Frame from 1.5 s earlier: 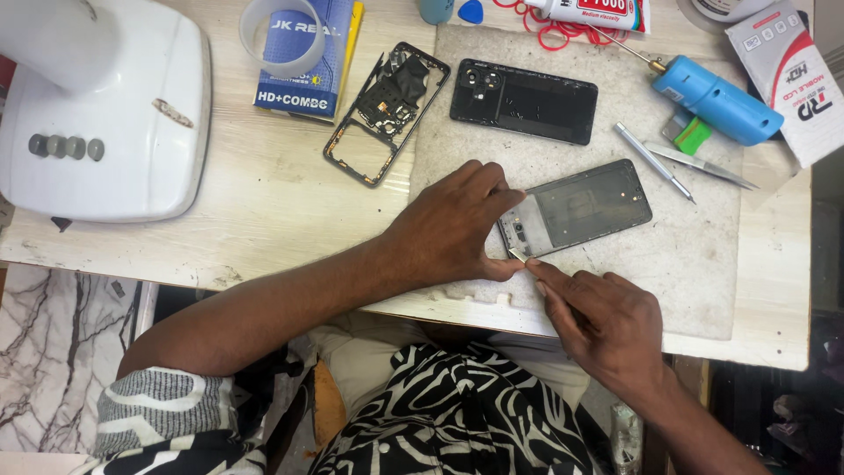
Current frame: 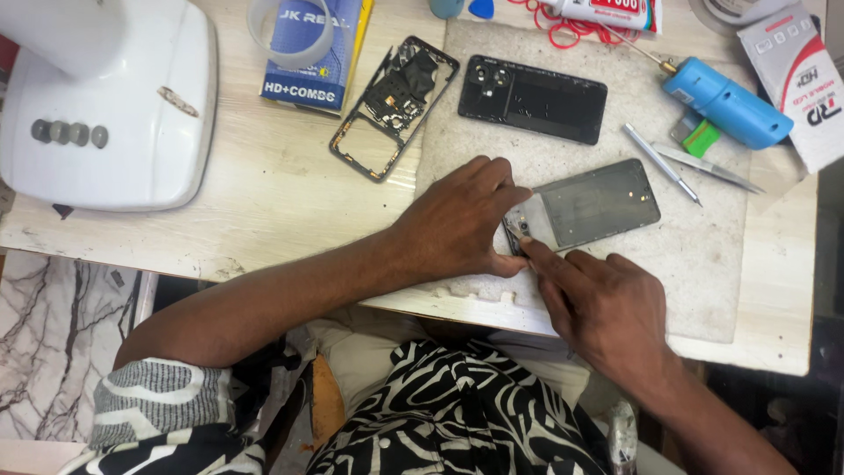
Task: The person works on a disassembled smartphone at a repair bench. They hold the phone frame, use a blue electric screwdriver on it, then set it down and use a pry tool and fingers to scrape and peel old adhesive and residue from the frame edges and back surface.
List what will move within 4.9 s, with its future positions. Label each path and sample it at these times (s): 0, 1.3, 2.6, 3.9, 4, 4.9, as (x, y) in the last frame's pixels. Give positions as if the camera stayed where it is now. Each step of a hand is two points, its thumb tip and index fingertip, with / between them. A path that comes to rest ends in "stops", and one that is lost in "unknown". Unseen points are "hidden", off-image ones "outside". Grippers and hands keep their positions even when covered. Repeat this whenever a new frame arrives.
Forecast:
grey phone display frame with silver end: (580, 207) (580, 209) (578, 210) (644, 166) (600, 172) (515, 300)
green-handled pry tool with flat metal blade: (518, 235) hidden hidden (677, 247) stops
left hand: (516, 268)/(521, 194) (516, 271)/(520, 197) (516, 269)/(517, 194) (573, 240)/(554, 236) (595, 267)/(589, 242) (650, 368)/(654, 315)
right hand: (539, 275)/(529, 243) (530, 260)/(517, 223) (558, 285)/(530, 249) (685, 260)/(637, 250) (651, 262)/(629, 251) (703, 281)/(623, 288)

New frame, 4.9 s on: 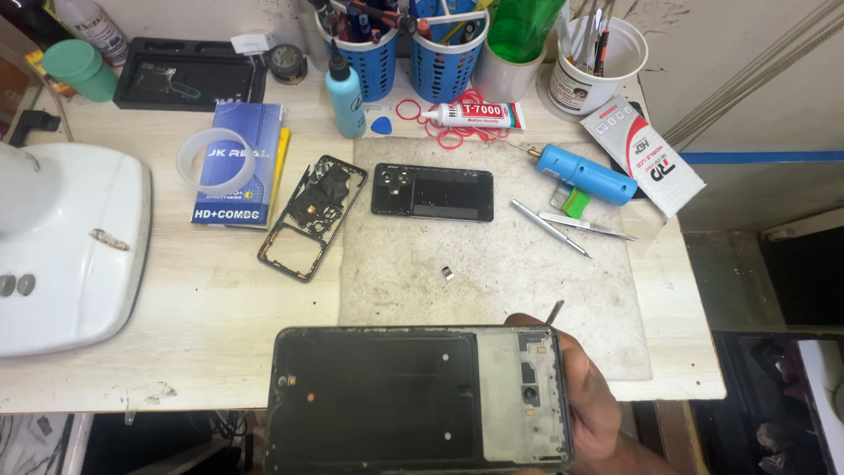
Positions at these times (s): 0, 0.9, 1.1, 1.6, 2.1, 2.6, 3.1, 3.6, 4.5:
grey phone display frame with silver end: (419, 400) (496, 355) stops
green-handled pry tool with flat metal blade: (553, 317) (531, 264) (544, 279) (577, 314) (558, 307) (548, 306) (547, 299) (544, 301) (540, 304)
left hand: (539, 453)/(544, 392) (509, 394)/(499, 331) (512, 388)/(499, 323) (514, 387)/(506, 319) (516, 389)/(503, 322) (514, 393)/(501, 325) (513, 396)/(498, 327) (516, 398)/(501, 328) (518, 401)/(481, 276)
right hand: (585, 348)/(520, 366) (527, 289)/(517, 253) (576, 324)/(552, 276) (577, 337)/(546, 300) (557, 335)/(527, 291) (550, 337)/(513, 287) (545, 329)/(505, 282) (546, 320)/(492, 274) (575, 342)/(548, 307)

